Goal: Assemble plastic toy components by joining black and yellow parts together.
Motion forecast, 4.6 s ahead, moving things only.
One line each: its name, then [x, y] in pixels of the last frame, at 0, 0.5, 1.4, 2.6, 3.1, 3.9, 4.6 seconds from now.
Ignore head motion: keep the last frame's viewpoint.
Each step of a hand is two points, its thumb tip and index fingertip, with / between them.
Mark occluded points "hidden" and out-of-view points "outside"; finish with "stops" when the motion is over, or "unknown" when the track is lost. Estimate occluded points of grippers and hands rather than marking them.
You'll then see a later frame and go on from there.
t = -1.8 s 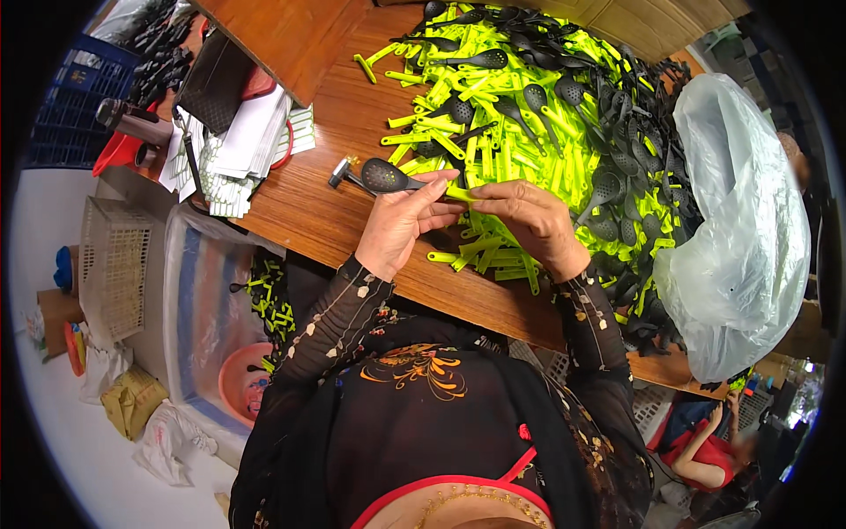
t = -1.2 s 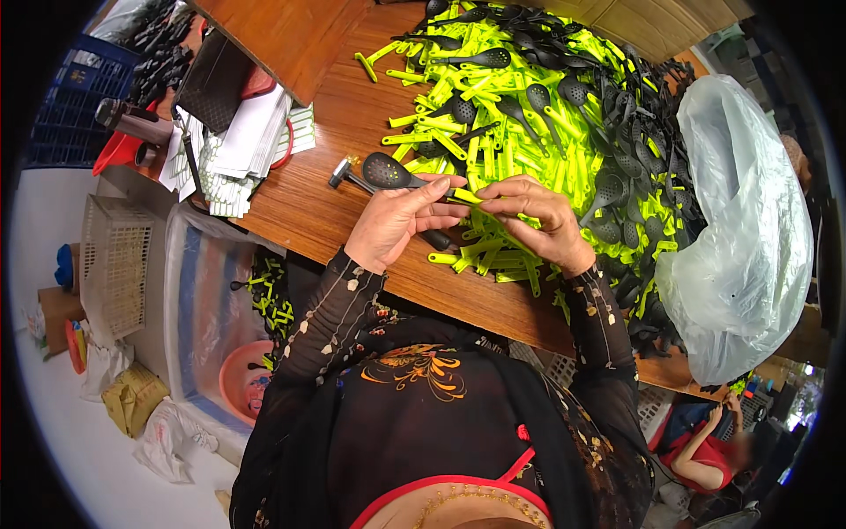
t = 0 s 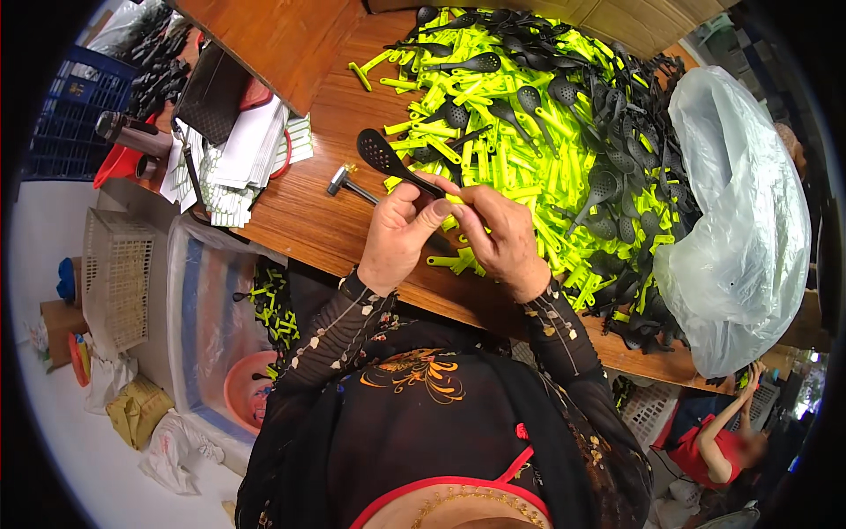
black slotted toy spoon: [394, 164] [372, 156] [334, 112] stops
black perforated toy skimmer: [533, 107] [533, 107] [547, 106] [434, 163] [437, 165] [416, 160] [409, 166]
yellow handle cover: [455, 200] [443, 194] [358, 148] stops
yellow handle half: hidden hidden hidden [511, 143] [484, 179] [466, 188] [463, 188]
left hand: [450, 205]/[454, 189] [413, 185]/[422, 170] [427, 200]/[432, 192] [443, 173]/[444, 161] [446, 177]/[458, 165] [435, 171]/[435, 158] [437, 176]/[438, 166]
right hand: [452, 214]/[457, 204] [460, 212]/[467, 210] [543, 125]/[552, 106] [514, 143]/[516, 132] [493, 185]/[501, 178] [493, 212]/[481, 195] [491, 215]/[476, 196]

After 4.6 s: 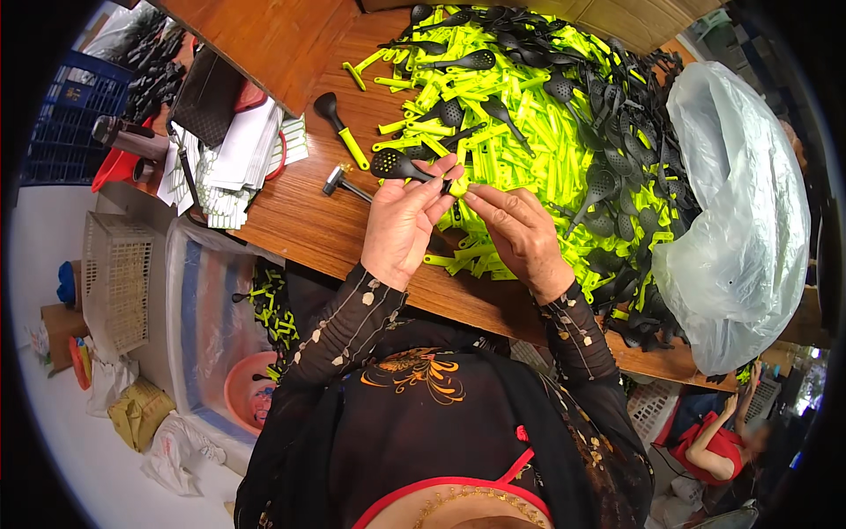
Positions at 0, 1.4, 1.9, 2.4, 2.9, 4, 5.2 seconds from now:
black perforated toy skimmer: [403, 167] [417, 170] [391, 194] [357, 182] [350, 176] [359, 208] [291, 285]
yellow handle half: [459, 188] [456, 198] [442, 221] [421, 201] [420, 174] hidden hidden
yellow handle cover: hidden hidden hidden hidden [442, 133] [443, 212] [336, 252]
left hand: [433, 176]/[433, 166] [451, 189]/[443, 177] [438, 212]/[439, 215] [396, 183]/[403, 187] [384, 165]/[406, 164] [434, 213]/[431, 197] [308, 267]/[313, 265]
right hand: [488, 215]/[472, 196] [461, 199]/[453, 206] [445, 216]/[443, 233] [423, 186]/[434, 190] [452, 147]/[444, 131] [445, 220]/[452, 212] [400, 229]/[393, 206]

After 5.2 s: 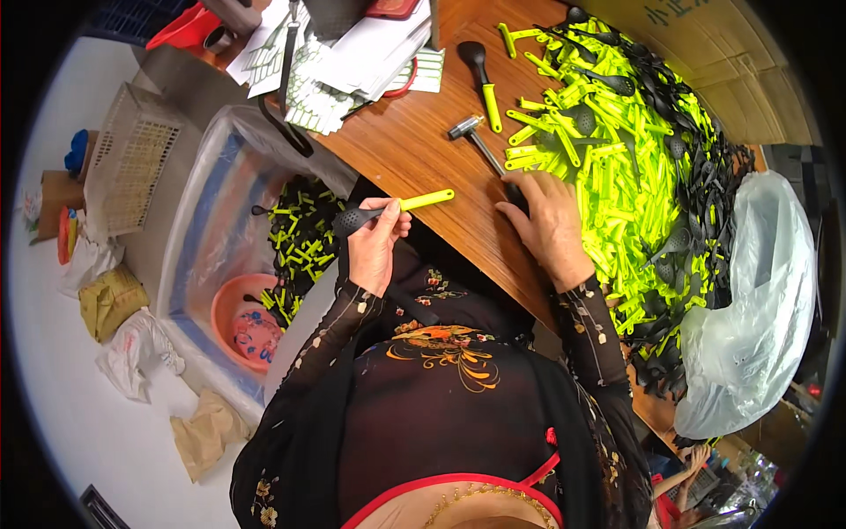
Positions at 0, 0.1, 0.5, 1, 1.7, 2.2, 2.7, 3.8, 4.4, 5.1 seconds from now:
black slotted toy spoon: [476, 62] [476, 62] [476, 62] [476, 62] [476, 62] [476, 62] [476, 62] [432, 167] [423, 213] hidden
black perforated toy skimmer: [362, 217] [364, 218] [364, 219] [364, 219] [361, 215] [438, 221] [379, 194] hidden hidden hidden
small hammer with black grip: [494, 164] [495, 164] [480, 214] [483, 213] [500, 187] [513, 190] stops
yellow handle cover: [492, 107] [492, 107] [492, 107] [492, 107] [492, 107] [492, 107] [492, 107] [477, 194] [489, 221] hidden
yellow handle cover: [427, 200] [429, 199] [429, 198] [429, 197] [437, 205] [510, 241] [461, 218] hidden hidden hidden
left hand: [391, 204]/[395, 204] [394, 204]/[397, 205] [400, 205]/[399, 205] [398, 205]/[395, 205] [394, 200]/[393, 201] [497, 242]/[497, 224] [427, 209]/[430, 194] [438, 211]/[430, 163] [476, 229]/[476, 217] [306, 192]/[301, 177]
right hand: [507, 203]/[512, 179] [512, 199]/[516, 172] [506, 236]/[495, 214] [507, 235]/[499, 209] [522, 219]/[521, 191] [516, 251]/[516, 232] [528, 242]/[532, 241] [470, 205]/[469, 155] [484, 238]/[495, 228] [631, 175]/[640, 164]

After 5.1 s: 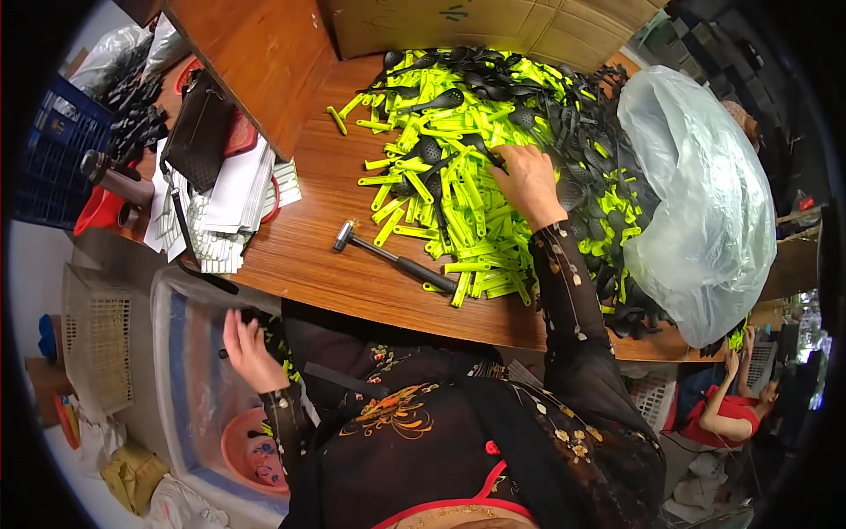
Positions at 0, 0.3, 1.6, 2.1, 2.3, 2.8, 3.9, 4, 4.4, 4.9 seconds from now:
black slotted toy spoon: [484, 148] [477, 155] [398, 239] [397, 242] [398, 238] [395, 234] [371, 246] [368, 245] [388, 260] [406, 276]
yellow handle half: hidden hidden [449, 241] [447, 248] [451, 255] hidden [433, 249] [430, 250] [437, 263] [461, 285]
left hand: [243, 325]/[235, 315] [420, 270]/[432, 247] [409, 238]/[422, 227] [421, 238]/[434, 231] [432, 241]/[437, 236] [427, 242]/[424, 241] [408, 241]/[417, 235] [410, 246]/[418, 241] [429, 258]/[429, 252] [438, 276]/[437, 273]
right hand: [496, 169]/[499, 154] [513, 179]/[511, 165] [470, 254]/[459, 237] [469, 267]/[460, 252] [459, 266]/[456, 251] [459, 255]/[451, 259] [450, 247]/[440, 247] [447, 250]/[436, 252] [444, 265]/[441, 271] [509, 229]/[502, 219]

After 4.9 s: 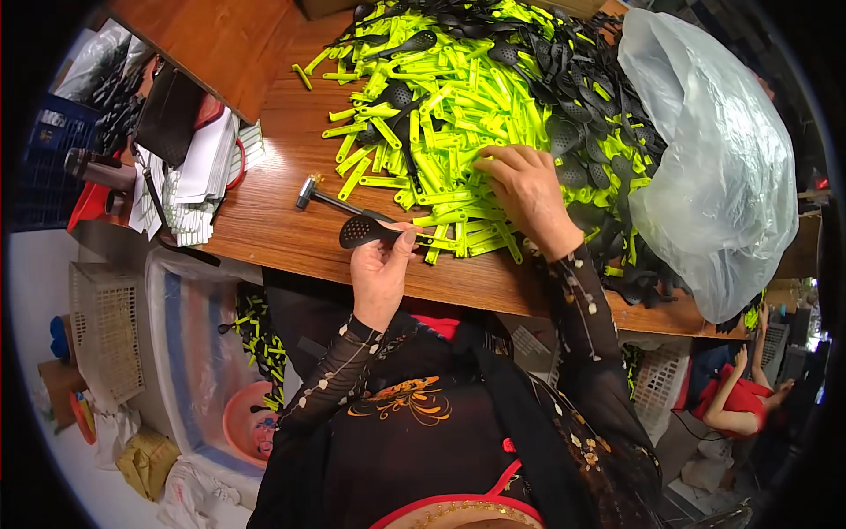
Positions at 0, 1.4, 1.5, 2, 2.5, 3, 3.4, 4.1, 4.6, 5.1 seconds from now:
black slotted toy spoon: [374, 233] [352, 183] [344, 196] [353, 208] [354, 208] [424, 181] [485, 193] [487, 293] [455, 307] [528, 270]
yellow handle half: [438, 242] [416, 178] [411, 191] [418, 198] [415, 200] hidden hidden hidden hidden hidden
yellow handle cover: hidden hidden hidden [485, 116] [415, 191] [483, 182] [514, 220] [569, 297] [527, 304] [549, 270]
left hand: [410, 232]/[411, 229] [390, 176]/[390, 162] [383, 188]/[381, 173] [391, 200]/[391, 184] [395, 200]/[399, 181] [469, 182]/[476, 167] [534, 204]/[534, 195] [551, 303]/[565, 282] [509, 308]/[520, 273] [521, 288]/[544, 257]
right hand: [493, 178]/[484, 166] [460, 65]/[455, 67] [466, 69]/[462, 67] [490, 115]/[491, 108] [454, 204]/[432, 194] [506, 196]/[496, 185] [561, 231]/[562, 209] [564, 308]/[569, 282] [533, 328]/[537, 306] [563, 290]/[568, 274]

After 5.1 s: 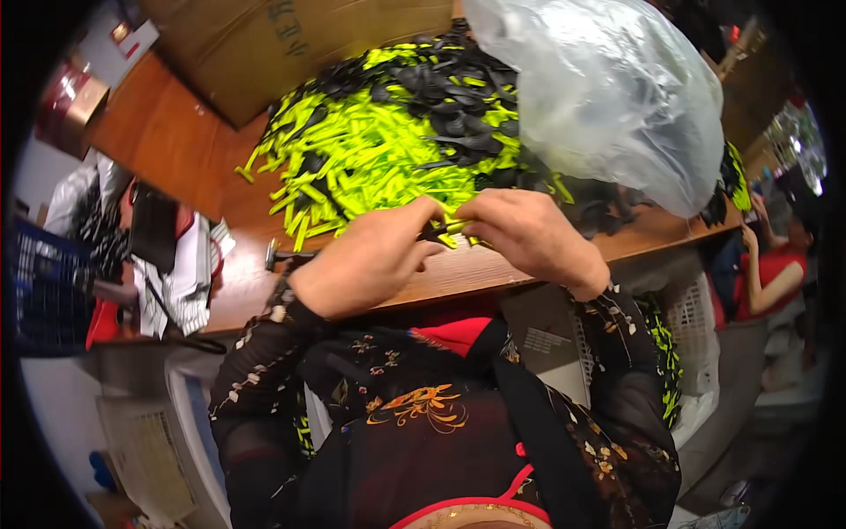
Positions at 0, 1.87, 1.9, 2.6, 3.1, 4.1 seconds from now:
black slotted toy spoon: [431, 230] [391, 261] [391, 260] [281, 416] hidden hidden
black toy utensil head: hidden hidden hidden hidden [432, 197] [386, 289]
yellow handle cover: [449, 222] [419, 235] [418, 234] [274, 396] hidden hidden
left hand: [433, 247]/[442, 216] [406, 258]/[408, 245] [406, 259]/[409, 246] [281, 407]/[275, 404] [331, 271]/[329, 240] [399, 256]/[413, 247]
right hand: [473, 234]/[466, 217] [419, 235]/[413, 227] [422, 233]/[416, 226] [426, 188]/[420, 176] [432, 209]/[428, 192] [435, 249]/[416, 243]

